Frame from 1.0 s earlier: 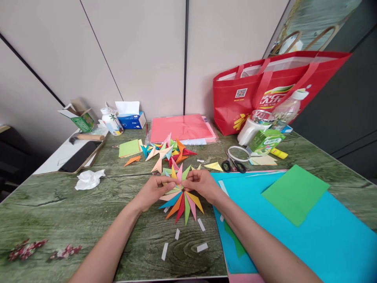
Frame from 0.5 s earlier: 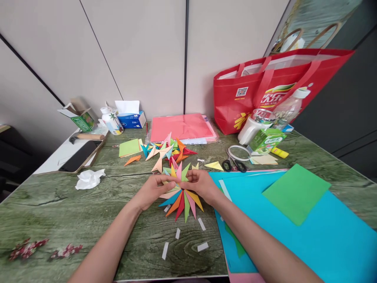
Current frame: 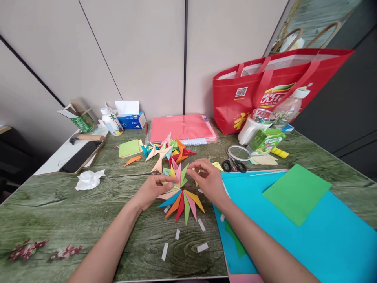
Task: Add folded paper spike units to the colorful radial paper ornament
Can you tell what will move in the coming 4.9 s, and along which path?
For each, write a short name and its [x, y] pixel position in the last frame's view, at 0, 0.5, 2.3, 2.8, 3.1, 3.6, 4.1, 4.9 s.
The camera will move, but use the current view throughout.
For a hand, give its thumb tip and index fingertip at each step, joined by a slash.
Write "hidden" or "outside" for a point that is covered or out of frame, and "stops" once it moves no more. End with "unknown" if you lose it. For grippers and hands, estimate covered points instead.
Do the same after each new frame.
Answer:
multicolored radial paper ornament: [182, 189] [182, 190] [181, 185] [183, 187] [179, 195] [176, 202] stops
left hand: [176, 185]/[179, 184] [175, 186]/[179, 183] [173, 179]/[164, 156] [175, 178]/[169, 163] [173, 187]/[174, 187] [175, 191]/[173, 190] [177, 193]/[170, 192] [177, 193]/[171, 192]
right hand: [187, 171]/[187, 171] [176, 190]/[173, 188] [182, 178]/[188, 167] [182, 180]/[188, 168] [177, 191]/[182, 173] [182, 181]/[183, 176] [183, 189]/[183, 190] [179, 194]/[182, 191]

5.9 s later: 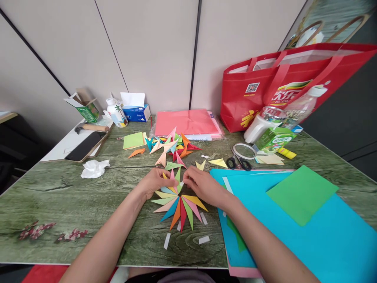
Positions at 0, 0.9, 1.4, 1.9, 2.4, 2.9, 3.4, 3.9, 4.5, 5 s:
right hand: [186, 179]/[187, 184] [187, 181]/[188, 185] [184, 183]/[187, 187] [182, 187]/[187, 189] [181, 185]/[184, 186] [182, 185]/[184, 190] [182, 186]/[183, 193] [186, 183]/[184, 186] [184, 185]/[182, 189] [184, 185]/[181, 190]

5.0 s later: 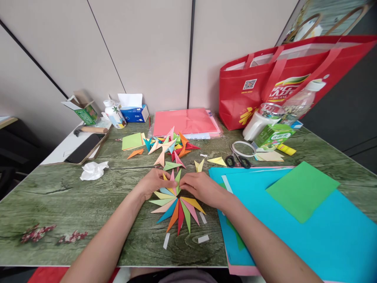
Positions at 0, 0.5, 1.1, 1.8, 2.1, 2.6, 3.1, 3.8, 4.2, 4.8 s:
red folded paper spike: [191, 146] [191, 146] [191, 146] [191, 146] [191, 146] [191, 146] [191, 146] [190, 146] [193, 144] [194, 172]
small white tape backing strip: hidden hidden hidden hidden hidden [183, 184] [184, 187] [190, 190] stops
right hand: [182, 185]/[180, 190] [182, 188]/[182, 191] [184, 185]/[182, 188] [182, 187]/[184, 191] [182, 185]/[184, 188] [185, 180]/[184, 182] [188, 184]/[186, 185] [199, 154]/[196, 150] [199, 146]/[198, 145] [190, 167]/[192, 161]

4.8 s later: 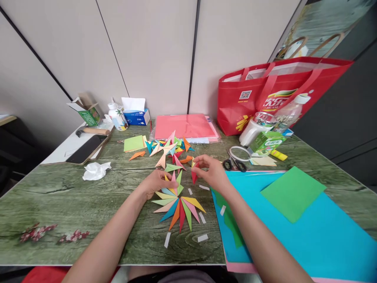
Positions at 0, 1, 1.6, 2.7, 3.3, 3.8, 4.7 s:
red folded paper spike: [195, 173] [184, 172] [183, 174] [182, 176] stops
left hand: [181, 185]/[174, 186] [179, 180]/[174, 178] [180, 180]/[173, 180] stops
right hand: [191, 169]/[193, 163] [184, 180]/[183, 176] [183, 180]/[184, 177] [180, 182]/[181, 180] [179, 183]/[181, 180] [179, 183]/[182, 174] [178, 190]/[179, 181]

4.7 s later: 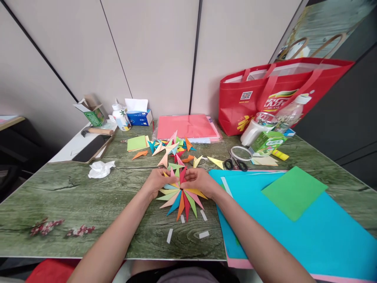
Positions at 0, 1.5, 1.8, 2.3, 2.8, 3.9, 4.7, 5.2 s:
multicolored radial paper ornament: [182, 189] [182, 188] [182, 189] [179, 189] [174, 177] stops
red folded paper spike: [183, 175] [182, 173] [183, 174] [181, 176] [176, 165] stops
long white tape backing strip: [170, 236] [170, 236] [170, 236] [170, 236] [170, 236] [134, 227] hidden hidden
wide white tape backing strip: [204, 234] [204, 234] [204, 234] [204, 234] [204, 234] [174, 258] hidden hidden
white tape backing strip: [224, 209] [224, 209] [224, 209] [224, 209] [216, 222] hidden hidden hidden
left hand: [182, 180]/[175, 180] [182, 179]/[175, 177] [182, 180]/[175, 180] [178, 179]/[173, 177] [172, 171]/[169, 171] stops
right hand: [180, 188]/[181, 180] [180, 184]/[180, 179] [180, 180]/[183, 180] [205, 162]/[203, 164] [211, 198]/[205, 195] outside/[126, 271] outside outside/[103, 282]

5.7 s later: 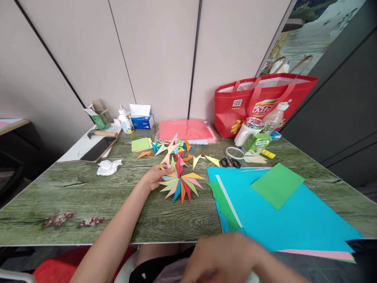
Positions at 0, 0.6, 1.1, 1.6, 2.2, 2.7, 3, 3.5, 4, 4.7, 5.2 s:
left hand: [175, 170]/[172, 171] [180, 177]/[175, 176] [181, 178]/[177, 177] [180, 176]/[178, 176] [180, 175]/[177, 176] [180, 176]/[177, 176] [180, 177]/[178, 177] [180, 179]/[177, 178] stops
right hand: [191, 261]/[190, 258] [182, 177]/[182, 175] [183, 176]/[185, 172] [182, 178]/[180, 175] [186, 174]/[182, 174] stops

